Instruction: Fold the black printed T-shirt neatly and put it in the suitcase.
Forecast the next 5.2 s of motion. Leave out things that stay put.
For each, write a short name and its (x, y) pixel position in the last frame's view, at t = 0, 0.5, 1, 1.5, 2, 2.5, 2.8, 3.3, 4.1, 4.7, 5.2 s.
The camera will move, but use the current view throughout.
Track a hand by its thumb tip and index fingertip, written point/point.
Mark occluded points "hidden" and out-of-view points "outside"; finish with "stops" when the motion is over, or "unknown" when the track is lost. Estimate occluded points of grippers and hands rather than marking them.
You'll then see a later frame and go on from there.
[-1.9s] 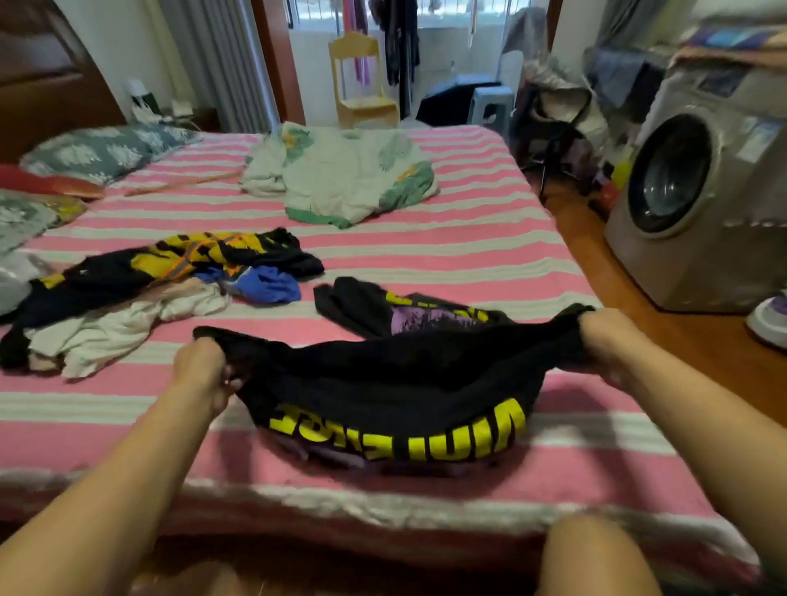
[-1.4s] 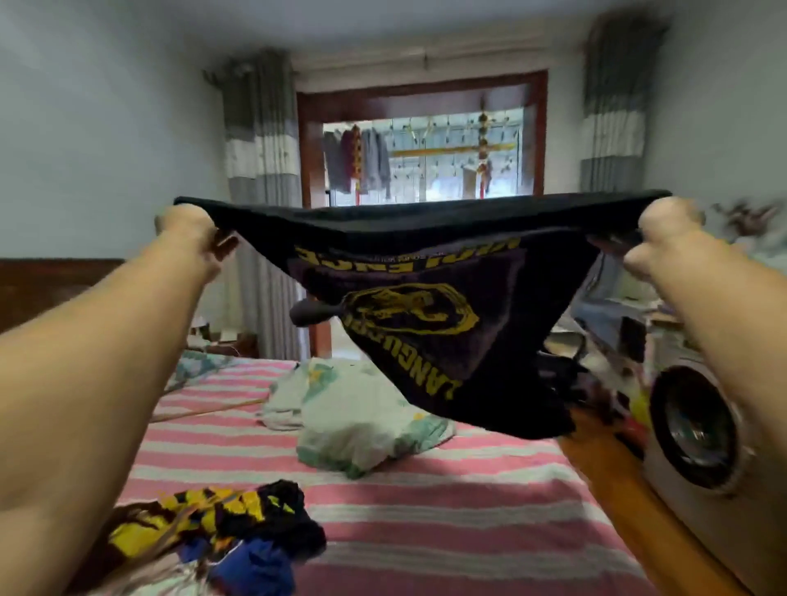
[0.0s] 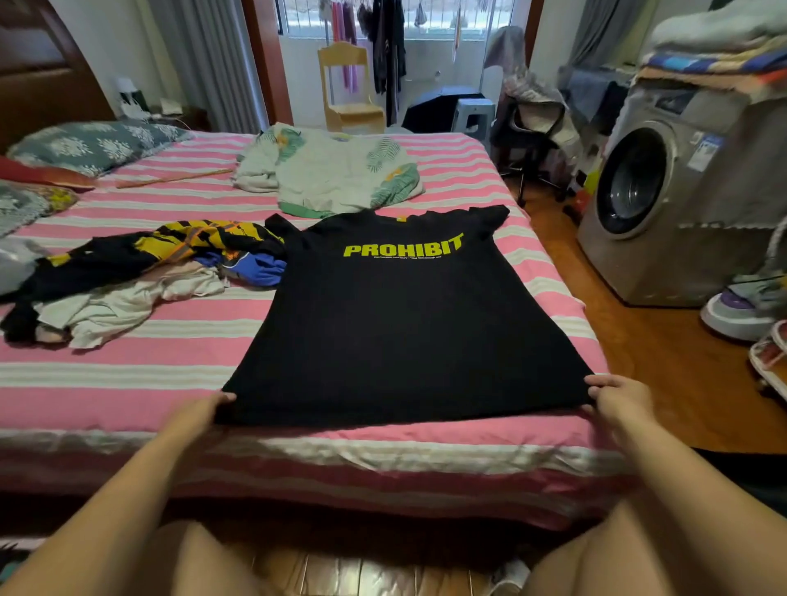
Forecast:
black printed T-shirt: (403, 317) (405, 326) (401, 344) (401, 344) (402, 327) (412, 320) (416, 317) (419, 312) (432, 317) (408, 315) (419, 310)
left hand: (229, 405)/(231, 409) (198, 433)/(205, 435) (256, 397)/(253, 401) (430, 274)/(425, 262) (432, 271)/(427, 259) (433, 271)/(428, 260) (433, 270)/(428, 259) (432, 272)/(426, 262) (458, 238)/(457, 235) (502, 278)/(498, 258) (392, 231)/(413, 245)
right hand: (593, 398)/(581, 383) (611, 409)/(606, 418) (586, 375)/(586, 376) (515, 257)/(513, 258) (482, 228)/(490, 228) (493, 229)/(495, 235) (510, 241)/(500, 242) (495, 198)/(498, 197) (555, 256)/(564, 275) (558, 266)/(566, 277) (471, 181)/(470, 184)

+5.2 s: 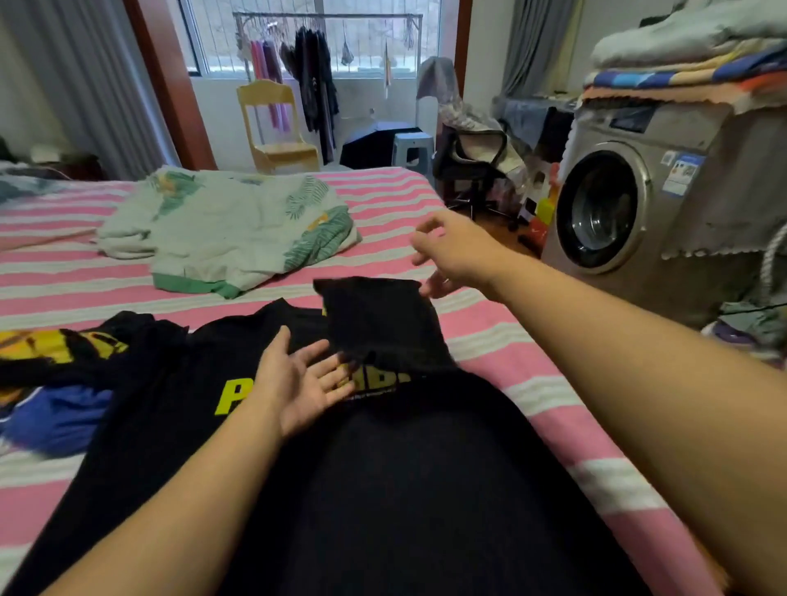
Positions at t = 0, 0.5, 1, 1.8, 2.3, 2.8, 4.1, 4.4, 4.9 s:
black printed T-shirt: (357, 442) (360, 551) outside outside outside outside outside (222, 582) (243, 577)
left hand: (294, 329)/(336, 343) (362, 423)/(350, 388) (288, 334)/(286, 323) (147, 519)/(137, 475) outside outside outside outside (147, 503)/(164, 501)
right hand: (413, 242)/(413, 246) outside/(627, 590) outside outside outside outside outside outside (300, 481)/(308, 497)

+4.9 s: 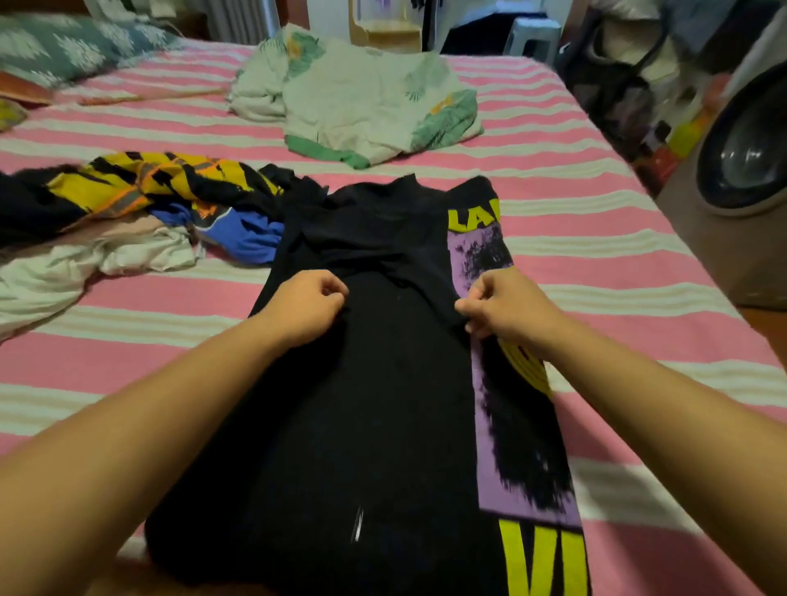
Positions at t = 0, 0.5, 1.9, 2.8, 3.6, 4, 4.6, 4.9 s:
black printed T-shirt: (387, 375) (409, 286) (376, 292) (379, 291) (411, 279) (419, 278) (404, 287) (406, 300)
left hand: (338, 295)/(349, 297) (367, 197)/(351, 201) (305, 216)/(312, 204) (305, 215)/(311, 205) (443, 206)/(444, 201) (478, 208)/(475, 203) (412, 200)/(395, 195) (409, 198)/(389, 190)
right hand: (459, 306)/(470, 317) (469, 192)/(455, 178) (348, 253)/(352, 258) (337, 281)/(336, 276) (494, 258)/(496, 257) (488, 261)/(497, 266) (485, 214)/(488, 198) (476, 209)/(491, 193)

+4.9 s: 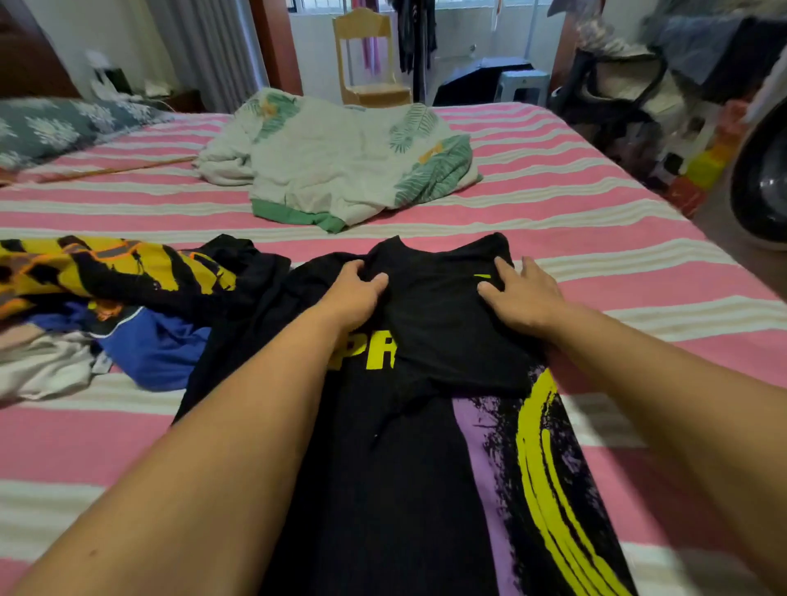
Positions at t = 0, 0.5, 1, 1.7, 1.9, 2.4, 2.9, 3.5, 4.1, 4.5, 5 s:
black printed T-shirt: (393, 418) (366, 519) (346, 524) (331, 495) (394, 505) outside outside outside outside outside outside
left hand: (388, 278)/(363, 266) (365, 431)/(355, 443) (54, 518)/(57, 565) (78, 503)/(68, 543) (98, 522)/(70, 560) outside unknown
right hand: (480, 287)/(497, 262) (411, 429)/(404, 376) (361, 371)/(367, 373) (320, 256)/(311, 257) (455, 302)/(444, 308) (427, 349)/(430, 359) (608, 264)/(601, 263) (640, 295)/(617, 257) outside/(699, 563) outside unknown

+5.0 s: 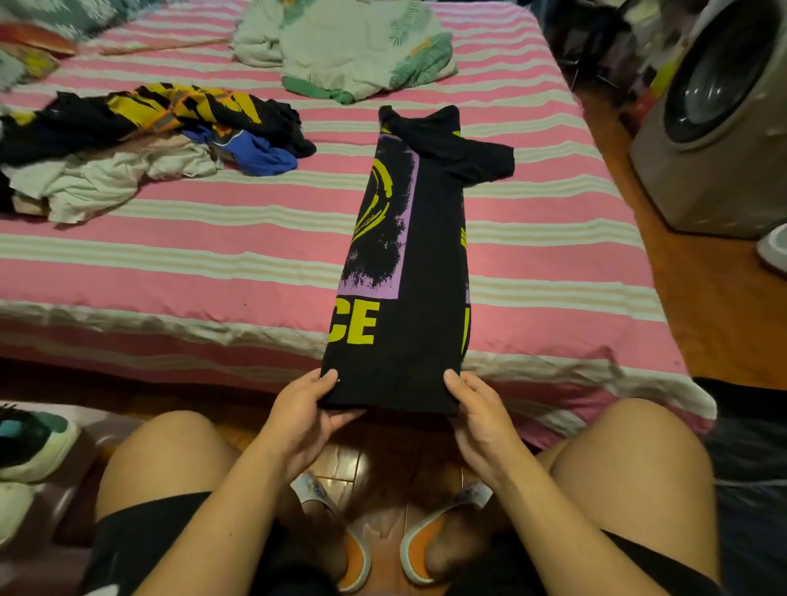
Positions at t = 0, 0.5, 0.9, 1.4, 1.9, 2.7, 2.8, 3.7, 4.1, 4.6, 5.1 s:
black printed T-shirt: (408, 252) (413, 253) (420, 238) (425, 193) (430, 173) (431, 174) (432, 174) (419, 166) (420, 186) (421, 188) (419, 197)
left hand: (335, 376)/(351, 368) (346, 378)/(355, 386) (378, 232)/(375, 247) (415, 150)/(405, 153) (412, 122)/(406, 112) (426, 133)/(419, 120) (435, 136)/(421, 121) (389, 111)/(406, 127) (420, 160)/(397, 117) (432, 162)/(424, 145) (397, 122)/(377, 107)
right hand: (443, 374)/(430, 381) (454, 394)/(465, 393) (508, 212)/(508, 212) (488, 131)/(487, 150) (495, 126)/(503, 133) (523, 155)/(518, 136) (520, 145)/(535, 133) (431, 114)/(434, 93) (443, 148)/(451, 132) (455, 129)/(455, 128) (436, 129)/(457, 108)

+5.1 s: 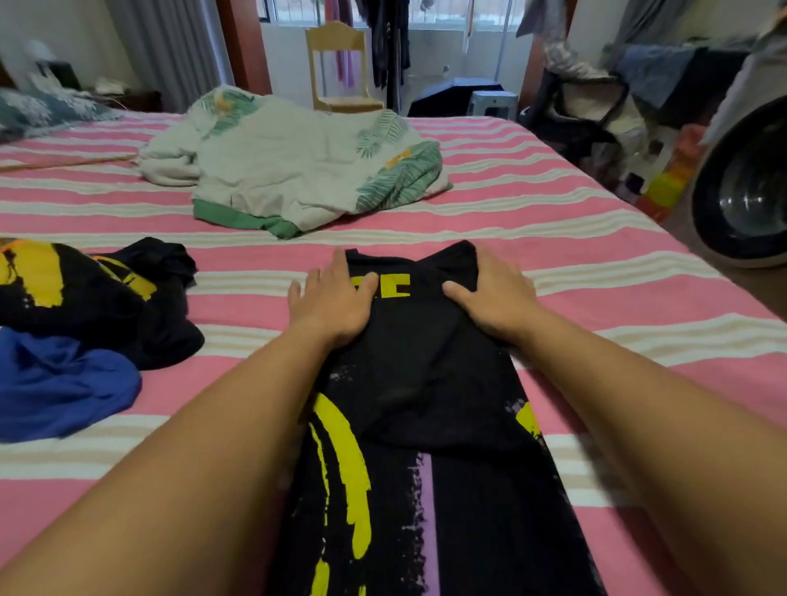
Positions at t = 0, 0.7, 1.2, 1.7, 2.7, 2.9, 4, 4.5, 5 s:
black printed T-shirt: (424, 412) outside outside outside hidden hidden outside outside outside
left hand: (372, 273)/(336, 247) (281, 551)/(351, 493) (425, 448)/(421, 378) unknown
right hand: (444, 282)/(474, 243) (593, 507)/(531, 460) (441, 405)/(429, 353) unknown

